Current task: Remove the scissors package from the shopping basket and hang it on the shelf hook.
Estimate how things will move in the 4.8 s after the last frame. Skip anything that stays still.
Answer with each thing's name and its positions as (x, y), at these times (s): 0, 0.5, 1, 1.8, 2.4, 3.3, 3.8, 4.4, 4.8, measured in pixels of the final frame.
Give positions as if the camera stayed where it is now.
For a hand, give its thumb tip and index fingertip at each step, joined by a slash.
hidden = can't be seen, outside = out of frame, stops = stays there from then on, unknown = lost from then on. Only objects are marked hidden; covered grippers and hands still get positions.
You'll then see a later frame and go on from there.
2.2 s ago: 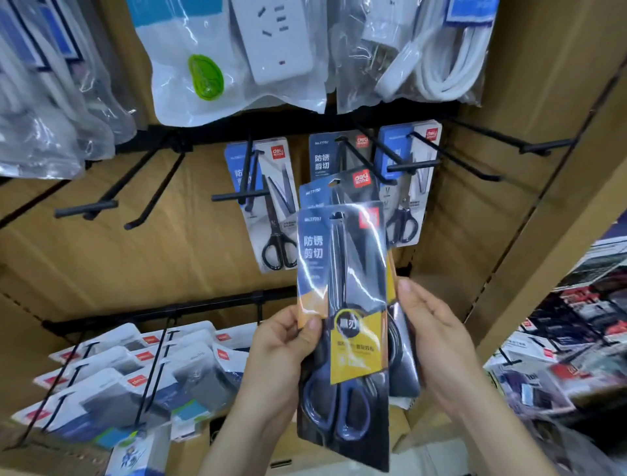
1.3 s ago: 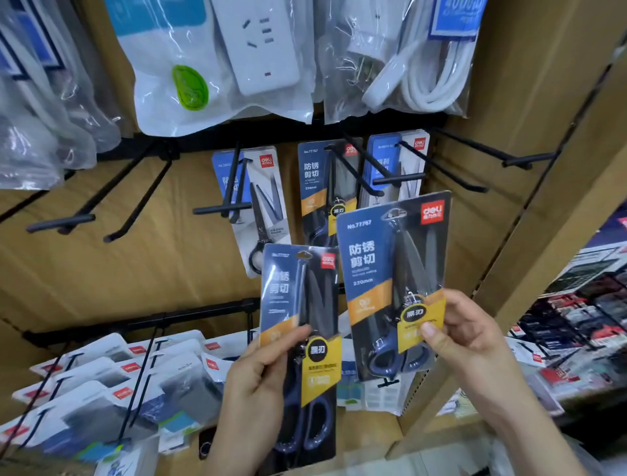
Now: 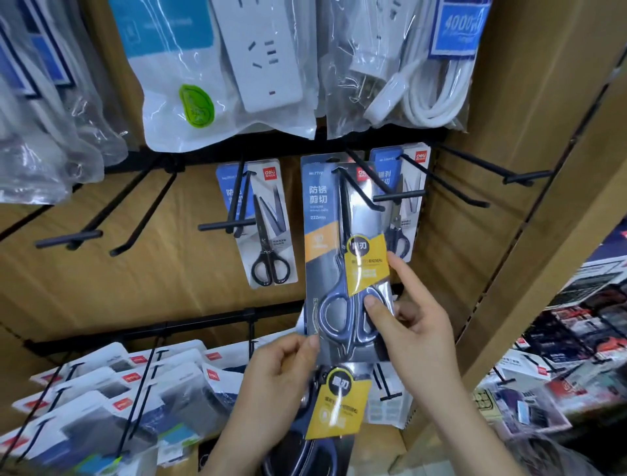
dark blue and yellow scissors package: (347, 260) (335, 239) (333, 208) (333, 208) (333, 208) hidden hidden hidden hidden
dark blue and yellow scissors package: (328, 404) (300, 389) (285, 381) (364, 318) (371, 308) (343, 241) (338, 220) (343, 212) hidden
left hand: (318, 333)/(311, 367) (292, 357)/(293, 373) (273, 354)/(276, 353) (356, 243)/(363, 245) (354, 199)/(362, 201) (317, 219)/(319, 226) (313, 185)/(305, 198) (250, 385)/(258, 382) outside
right hand: (368, 296)/(390, 249) (357, 271)/(368, 231) (328, 357)/(322, 334) (375, 372)/(357, 371) (402, 362)/(380, 371) (381, 303)/(370, 301) (361, 282)/(357, 282) (364, 347)/(353, 344) outside

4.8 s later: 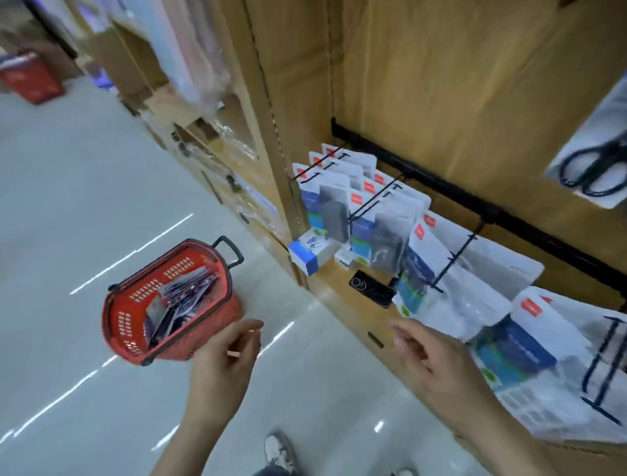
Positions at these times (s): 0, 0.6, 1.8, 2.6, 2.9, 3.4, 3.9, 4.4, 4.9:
dark blue and yellow scissors package: hidden hidden hidden (157, 313) (149, 316) (164, 292) (190, 283) (184, 268) (190, 299)
dark blue and yellow scissors package: hidden hidden hidden (171, 306) (164, 306) (174, 280) (189, 299) hidden hidden
white and blue package of navy scissors: hidden hidden (186, 312) (193, 298) (203, 297) (182, 269) hidden hidden hidden
white and blue package of navy scissors: hidden hidden hidden hidden hidden hidden (187, 298) (179, 276) (185, 293)
left hand: (256, 340)/(270, 333) (78, 362)/(81, 347) (167, 311)/(167, 312) (154, 317)/(156, 314) (146, 324)/(146, 320) (163, 307)/(162, 298) (183, 309)/(184, 292) (178, 293)/(183, 286) (170, 293)/(174, 281)
right hand: (394, 338)/(385, 326) (167, 292)/(163, 288) (181, 306)/(172, 289) (173, 292)/(191, 278) (184, 293)/(205, 282) (166, 276)/(174, 276) (187, 287)/(191, 267) (167, 273)/(178, 280) (191, 285)/(194, 277)

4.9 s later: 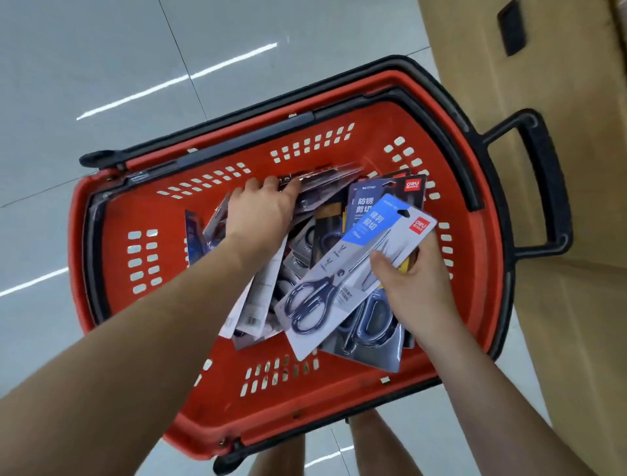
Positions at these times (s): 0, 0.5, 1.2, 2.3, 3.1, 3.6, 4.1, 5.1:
dark blue and yellow scissors package: (377, 319) (375, 335) (387, 392) outside hidden hidden hidden hidden
white and blue package of navy scissors: (353, 275) (388, 251) (400, 295) hidden hidden hidden hidden hidden
white and blue package of black scissors: hidden (316, 247) (349, 289) hidden hidden hidden hidden hidden
left hand: (277, 211)/(290, 176) (325, 315)/(328, 280) (358, 320)/(325, 290) unknown
right hand: (375, 255)/(389, 231) (374, 255)/(381, 239) (365, 307)/(379, 278) unknown

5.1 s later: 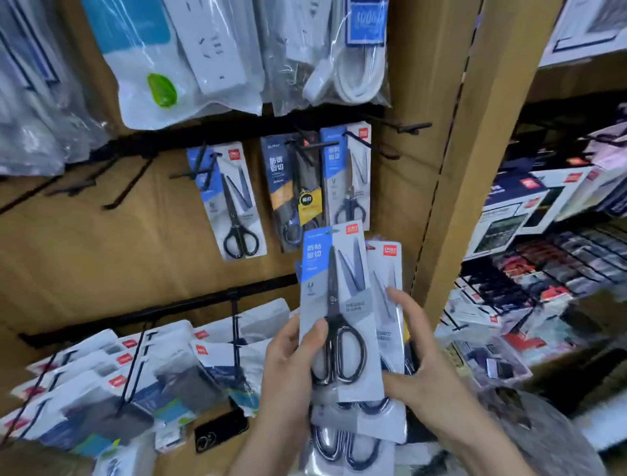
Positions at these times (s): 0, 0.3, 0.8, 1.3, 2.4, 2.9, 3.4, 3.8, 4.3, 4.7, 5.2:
dark blue and yellow scissors package: (408, 353) (361, 310) (305, 259) (298, 247) (298, 221) (357, 271) (383, 274) (439, 286) (497, 282) (527, 271) (492, 254)
dark blue and yellow scissors package: hidden hidden (283, 277) (275, 267) (276, 240) hidden hidden hidden hidden hidden hidden
white and blue package of navy scissors: (388, 329) (381, 306) (341, 304) (326, 297) (315, 272) (301, 262) (311, 253) (346, 228) (379, 223) (392, 225) (351, 183)
white and blue package of large navy scissors: (348, 447) (356, 411) (319, 398) (300, 390) (303, 379) (319, 364) (353, 322) (399, 328) (448, 324) (472, 312) (448, 295)
white and blue package of black scissors: (338, 309) (321, 287) (223, 285) (223, 277) (227, 201) stops
left hand: (327, 321)/(330, 308) (297, 299)/(310, 295) (203, 318)/(224, 311) (196, 300)/(210, 295) (312, 300)/(295, 263) (285, 286)/(301, 290) (297, 283)/(311, 288) (316, 268)/(322, 263) (346, 269)/(351, 258) (367, 272)/(355, 237) (339, 227)/(338, 187)
right hand: (357, 372)/(380, 291) (356, 345)/(366, 280) (345, 340)/(347, 275) (317, 341)/(344, 269) (309, 318)/(363, 241) (327, 297)/(366, 244) (353, 316)/(393, 258) (402, 342)/(445, 273) (453, 348)/(502, 272) (467, 335)/(531, 263) (446, 340)/(493, 258)

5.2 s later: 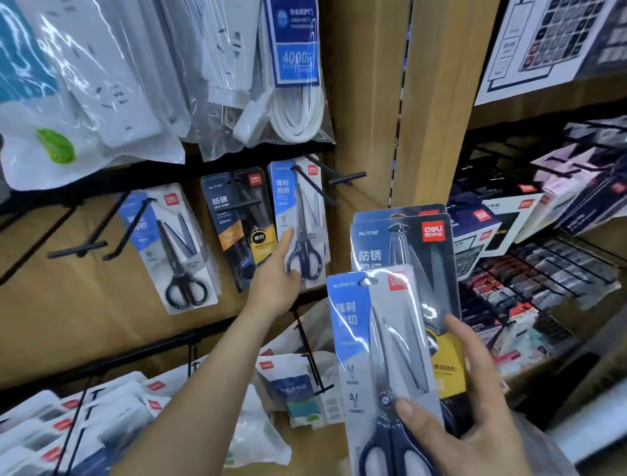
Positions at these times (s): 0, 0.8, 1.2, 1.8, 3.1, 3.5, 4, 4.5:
dark blue and yellow scissors package: (436, 319) (322, 323) (295, 360) (404, 331) (350, 322) (309, 344) (297, 362) (230, 346)
dark blue and yellow scissors package: hidden hidden hidden (423, 211) (346, 217) (346, 252) (346, 301) (347, 353)
white and blue package of navy scissors: hidden hidden hidden hidden hidden (366, 284) (368, 334) (387, 337)
white and blue package of navy scissors: (300, 224) (291, 207) (291, 207) (291, 207) hidden hidden hidden hidden
white and blue package of large navy scissors: (384, 383) (294, 374) (234, 361) (315, 306) (278, 203) stops
left hand: (292, 268)/(290, 225) (286, 368)/(282, 353) (229, 359)/(232, 346) (300, 296)/(308, 254) (339, 325)/(323, 300) (306, 335)/(313, 353) (278, 362)/(301, 371) (217, 349)/(236, 357)
right hand: (393, 423)/(436, 327) (325, 354)/(341, 313) (322, 374)/(335, 329) (409, 389)/(470, 324) (350, 352)/(382, 303) (379, 339)/(370, 304) (328, 364)/(357, 307) (347, 375)/(390, 300)

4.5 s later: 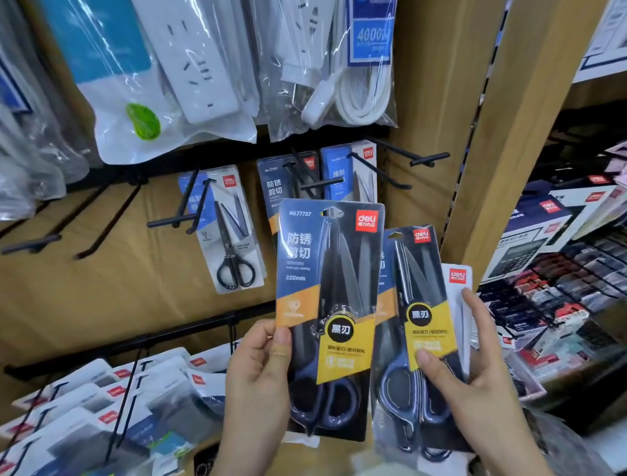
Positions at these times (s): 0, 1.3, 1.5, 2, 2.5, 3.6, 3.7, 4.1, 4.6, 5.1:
dark blue and yellow scissors package: (325, 319) (296, 211) (285, 173) (285, 173) (285, 173) hidden hidden hidden hidden hidden
dark blue and yellow scissors package: (413, 339) (379, 322) (362, 320) (328, 313) (325, 296) (297, 226) (298, 226) (297, 207) stops
white and blue package of navy scissors: (458, 324) (430, 306) (418, 303) (416, 342) (397, 343) (417, 333) (421, 338) (409, 335) (415, 291) (406, 258)
left hand: (285, 325)/(303, 335) (278, 244)/(275, 220) (337, 276)/(332, 271) (302, 296)/(297, 277) (300, 266)/(286, 231) (292, 275)/(275, 219) (290, 278)/(278, 224) (355, 251)/(374, 247) (393, 193)/(397, 211) (371, 200)/(372, 165)
right hand: (417, 359)/(459, 287) (389, 359)/(412, 302) (377, 358)/(402, 299) (426, 320)/(445, 271) (367, 359)/(366, 331) (427, 332)/(465, 264) (427, 327)/(437, 281) (420, 306)/(410, 307) (448, 328)/(419, 334) (450, 316)/(434, 315)

